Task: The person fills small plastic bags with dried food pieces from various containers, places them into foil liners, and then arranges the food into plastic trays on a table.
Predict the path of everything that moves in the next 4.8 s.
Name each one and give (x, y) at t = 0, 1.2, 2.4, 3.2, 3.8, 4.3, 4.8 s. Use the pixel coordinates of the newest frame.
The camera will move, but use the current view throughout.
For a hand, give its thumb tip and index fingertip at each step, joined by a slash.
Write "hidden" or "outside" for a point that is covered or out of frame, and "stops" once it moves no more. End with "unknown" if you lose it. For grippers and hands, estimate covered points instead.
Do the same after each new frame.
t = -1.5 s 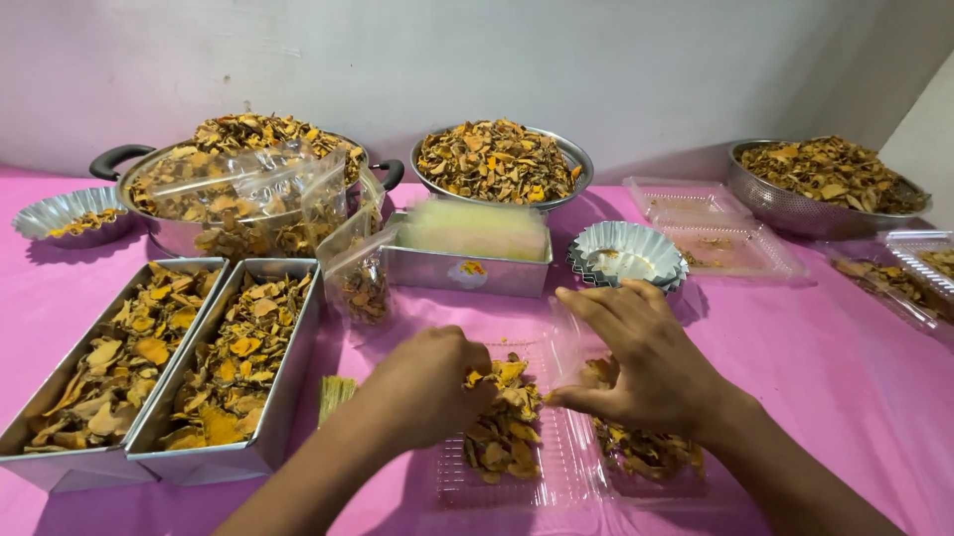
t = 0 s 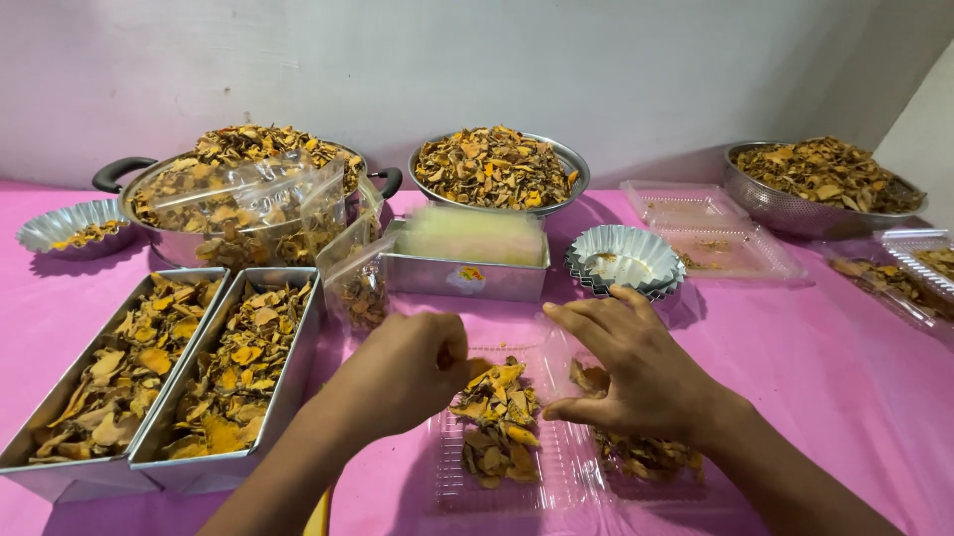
left hand: (469, 367)/(451, 384) (469, 373)/(472, 390) (469, 360)/(478, 376) (501, 352)/(506, 344) (450, 395)/(464, 408) (557, 392)/(579, 381) (536, 379)/(558, 366)
right hand: (549, 419)/(545, 312) (546, 408)/(550, 307) (548, 407)/(551, 304) (546, 412)/(547, 311) (548, 408)/(546, 312) (561, 390)/(549, 320) (556, 411)/(549, 306)

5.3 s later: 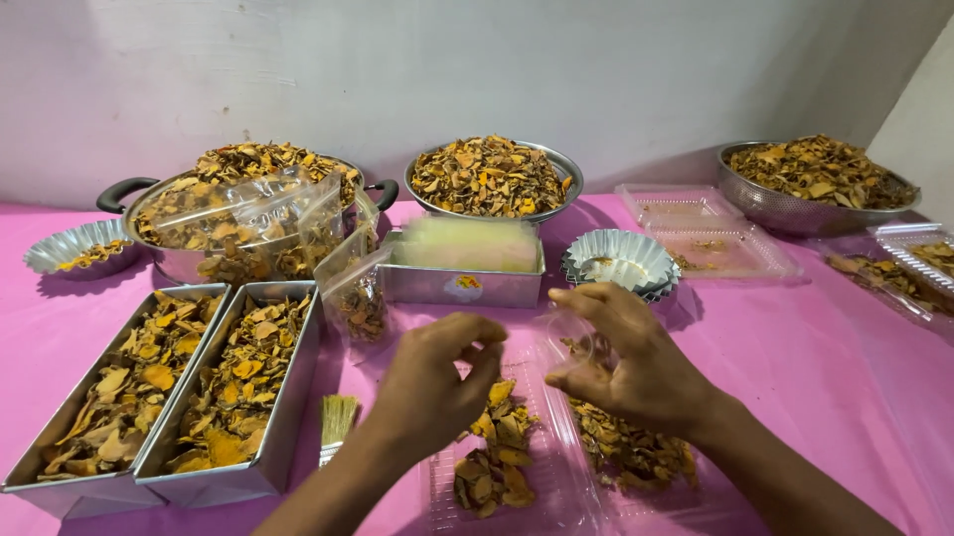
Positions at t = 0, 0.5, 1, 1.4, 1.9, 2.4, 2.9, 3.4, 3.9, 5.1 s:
small clear zip bag: (580, 348) (574, 364) (576, 364) (569, 380) (578, 367) (578, 356) (575, 367) (570, 374) stops
large yellow dried slice: hidden hidden (484, 358) (508, 357) (539, 357) (516, 383) stops
left hand: (490, 357)/(498, 360) (486, 395)/(494, 393) (470, 359)/(494, 331) (517, 375)/(546, 370) (507, 357)/(532, 360) (471, 388)/(481, 367) (482, 415)/(488, 428) (489, 376)/(496, 399) (484, 432)/(477, 445) (503, 429)/(502, 426)
right hand: (551, 382)/(550, 302) (544, 412)/(545, 307) (547, 407)/(545, 307) (542, 409)/(536, 322) (548, 399)/(546, 314) (551, 398)/(555, 300) (548, 408)/(547, 310) (546, 421)/(541, 315) stops

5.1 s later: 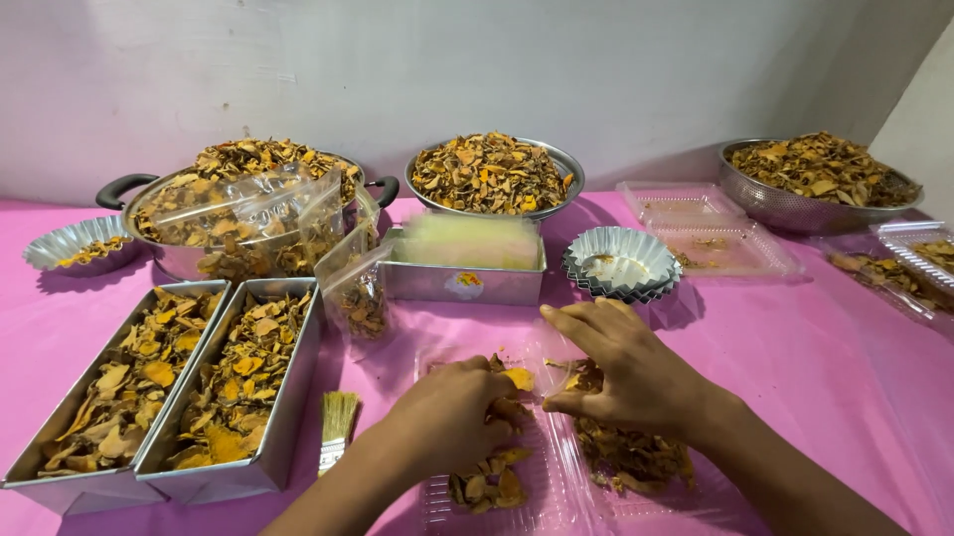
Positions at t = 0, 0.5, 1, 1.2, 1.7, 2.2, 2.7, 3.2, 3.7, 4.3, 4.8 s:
small clear zip bag: (571, 371) (567, 377) (568, 376) (567, 376) (565, 378) (557, 390) (565, 377) (584, 340) (617, 333) (575, 365) (569, 377)
left hand: (503, 425)/(502, 422) (519, 375)/(502, 392) (468, 404)/(461, 424) (460, 427)/(463, 427) (523, 376)/(511, 383) (523, 377)/(532, 376) (493, 353)/(507, 348) (483, 382)/(501, 388) (518, 461)/(510, 444) (495, 369)/(508, 368) (526, 369)/(540, 355)
right hand: (547, 411)/(543, 313) (547, 420)/(534, 321) (547, 420)/(537, 320) (546, 420)/(537, 320) (546, 423)/(533, 323) (540, 434)/(528, 336) (541, 421)/(532, 324) (559, 361)/(562, 292) (620, 312)/(585, 277) (544, 419)/(545, 310) (537, 421)/(539, 321)

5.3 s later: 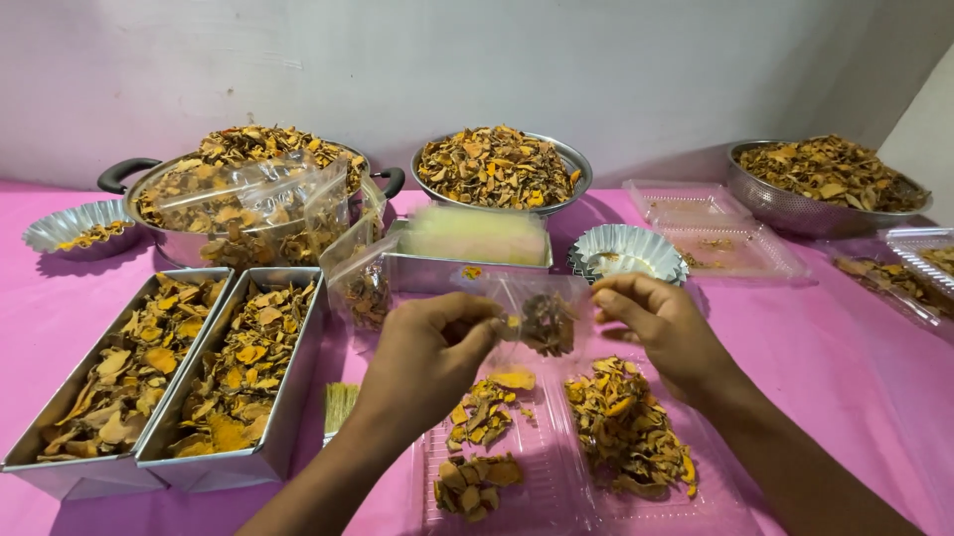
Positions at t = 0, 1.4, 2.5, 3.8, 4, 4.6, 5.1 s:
small clear zip bag: (541, 319) (543, 318) (541, 320) (545, 319) (545, 322) (541, 336) (596, 336)
left hand: (498, 327)/(506, 314) (491, 334)/(506, 331) (482, 332)/(494, 317) (479, 330)/(495, 312) (475, 333)/(491, 315) (493, 355)/(509, 342) (505, 340)/(511, 328)
right hand: (601, 294)/(590, 296) (588, 308)/(595, 314) (600, 307)/(599, 322) (609, 301)/(603, 331) (609, 308)/(607, 333) (567, 344)/(602, 263) (561, 368)/(578, 287)

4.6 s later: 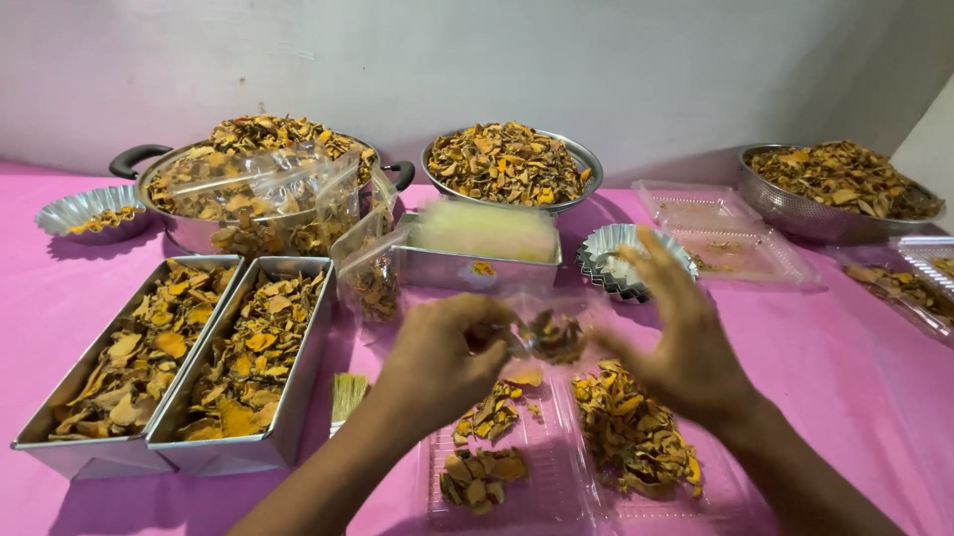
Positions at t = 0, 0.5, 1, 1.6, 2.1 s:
small clear zip bag: (552, 332) (606, 333) (597, 338) (593, 343) (582, 364)
left hand: (503, 349)/(519, 337) (516, 335)/(521, 323) (513, 385)/(530, 371) (473, 416)/(469, 420) (507, 359)/(520, 362)
right hand: (577, 341)/(613, 261) (570, 364)/(589, 284) (566, 372)/(572, 286) (562, 379)/(568, 294) (551, 406)/(557, 306)

